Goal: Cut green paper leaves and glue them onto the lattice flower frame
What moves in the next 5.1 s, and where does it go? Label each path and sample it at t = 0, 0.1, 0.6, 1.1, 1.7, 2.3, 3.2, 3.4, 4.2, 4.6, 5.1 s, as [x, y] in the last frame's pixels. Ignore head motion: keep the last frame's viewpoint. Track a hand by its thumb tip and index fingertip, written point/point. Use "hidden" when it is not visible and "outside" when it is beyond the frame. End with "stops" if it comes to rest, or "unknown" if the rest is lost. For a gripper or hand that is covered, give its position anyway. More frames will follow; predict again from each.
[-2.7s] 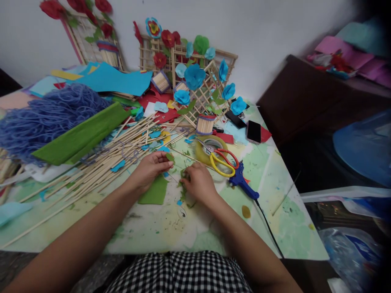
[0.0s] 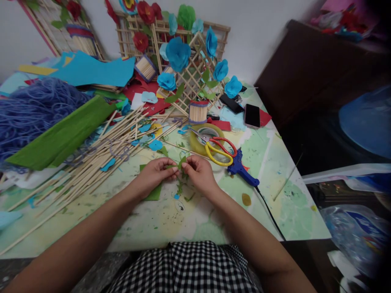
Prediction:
small green paper leaf: [173, 166] [173, 167] [173, 165] [172, 164] [172, 162] [175, 161] [173, 160] [173, 160] [180, 172] [188, 177] [180, 171]
left hand: [181, 169]/[177, 169] [182, 170]/[177, 169] [182, 170]/[178, 165] [181, 169]/[178, 168] [179, 165]/[178, 170] [182, 169]/[178, 171] [181, 169]/[176, 169] [181, 168]/[176, 169] [185, 179]/[182, 179] [185, 179]/[179, 180] [182, 171]/[176, 173]
right hand: [183, 165]/[185, 169] [182, 167]/[184, 167] [181, 166]/[185, 165] [179, 166]/[185, 171] [179, 166]/[184, 172] [180, 165]/[185, 172] [180, 167]/[184, 172] [180, 165]/[184, 172] [177, 171]/[180, 170] [188, 157]/[189, 164] [184, 167]/[184, 162]

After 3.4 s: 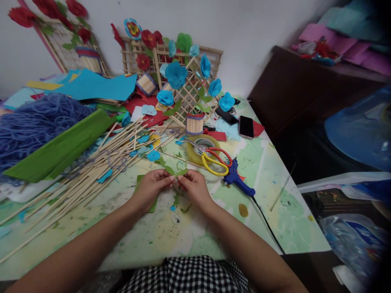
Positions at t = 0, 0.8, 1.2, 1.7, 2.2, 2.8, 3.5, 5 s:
scissors with red and yellow handles: [208, 156] [208, 156] [208, 156] [208, 156] [208, 156] [205, 154] [206, 166] [192, 181]
small green paper leaf: [170, 171] [177, 182] [184, 188] [176, 181] [178, 174] [168, 178] [169, 180] [161, 170]
left hand: [178, 179]/[173, 179] [181, 190]/[178, 189] [182, 189]/[175, 191] [178, 182]/[172, 184] [175, 177]/[177, 170] [173, 170]/[172, 171] [173, 173]/[172, 161] [168, 175]/[164, 152]
right hand: [177, 176]/[181, 182] [173, 182]/[177, 181] [184, 168]/[185, 174] [180, 178]/[181, 172] [183, 174]/[185, 169] [212, 162]/[211, 154] [199, 170]/[203, 154] [190, 190]/[188, 171]

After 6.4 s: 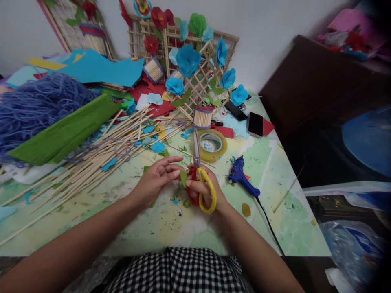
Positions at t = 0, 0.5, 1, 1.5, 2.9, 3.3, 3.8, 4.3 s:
scissors with red and yellow handles: [199, 173] [199, 172] [199, 175] [198, 177] [207, 166] [215, 147] [220, 150] [220, 150]
small green paper leaf: [183, 177] [184, 177] [177, 168] [173, 169] [173, 165] [170, 163] [178, 171] [182, 171]
left hand: [181, 171]/[182, 159] [186, 177]/[185, 177] [176, 165]/[173, 163] [174, 167]/[170, 164] [172, 163]/[170, 159] [172, 161]/[171, 152] [180, 171]/[175, 166] [181, 176]/[183, 167]
right hand: [186, 183]/[190, 169] [186, 180]/[188, 172] [192, 183]/[198, 166] [192, 185]/[196, 168] [201, 170]/[209, 159] [219, 154]/[222, 141] [184, 166]/[188, 161] [188, 168]/[188, 172]

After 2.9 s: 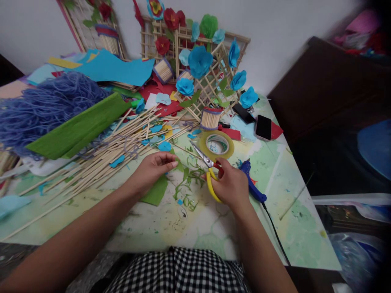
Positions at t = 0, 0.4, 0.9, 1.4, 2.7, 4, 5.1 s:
scissors with red and yellow handles: [213, 168] [222, 150] [233, 159] stops
small green paper leaf: [180, 166] [177, 164] [185, 172] [188, 172] [188, 173] [185, 171] [183, 171]
small green paper leaf: hidden hidden hidden [194, 172] [191, 175] [190, 179] [191, 179]
left hand: [179, 164]/[177, 160] [179, 162]/[178, 153] [187, 172]/[182, 167] [187, 177]/[188, 167] [190, 175]/[186, 166] [190, 181]/[185, 160] [188, 180]/[185, 159]
right hand: [208, 172]/[215, 161] [226, 157]/[229, 143] [191, 167]/[195, 163] [195, 170]/[194, 174] [189, 174]/[192, 176] [191, 175]/[193, 170] [191, 174]/[194, 178]

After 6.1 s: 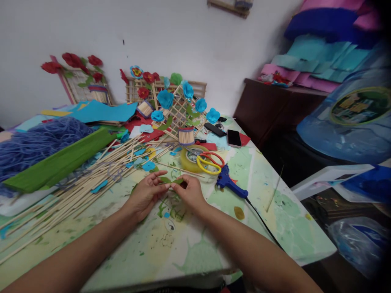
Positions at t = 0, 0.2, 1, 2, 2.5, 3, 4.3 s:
small green paper leaf: [165, 180] [165, 180] [169, 182] [162, 176] [154, 172] hidden [165, 122]
small green paper leaf: [177, 181] [178, 181] [179, 183] [177, 178] [168, 151] hidden [181, 129]
left hand: [171, 184]/[166, 171] [172, 184]/[166, 172] [171, 182]/[167, 172] [165, 177]/[161, 166] [163, 173]/[159, 164] [168, 177]/[165, 171] [170, 126]/[170, 131]
right hand: [171, 185]/[175, 186] [172, 184]/[175, 186] [173, 186]/[175, 188] [167, 179]/[167, 178] [170, 150]/[172, 152] unknown

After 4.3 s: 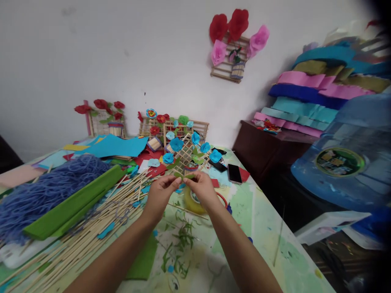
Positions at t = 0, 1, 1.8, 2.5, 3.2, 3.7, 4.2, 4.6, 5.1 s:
scissors with red and yellow handles: [221, 199] [221, 199] [221, 199] [221, 199] [203, 196] [188, 219] stops
small green paper leaf: [178, 174] [182, 182] [182, 182] [168, 207] [166, 210] [170, 213] stops
small green paper leaf: [189, 176] [194, 183] [191, 184] [177, 232] stops
left hand: [183, 179]/[182, 181] [186, 186]/[179, 187] [188, 186]/[183, 185] [171, 205]/[167, 209] [169, 205]/[165, 206] [172, 209]/[170, 212] stops
right hand: [182, 179]/[183, 180] [189, 183]/[189, 187] [186, 186]/[186, 188] [189, 208]/[190, 207] [212, 204]/[212, 190] [188, 232]/[191, 216] [186, 235]/[190, 217] [185, 236]/[189, 218] [184, 236]/[189, 221]

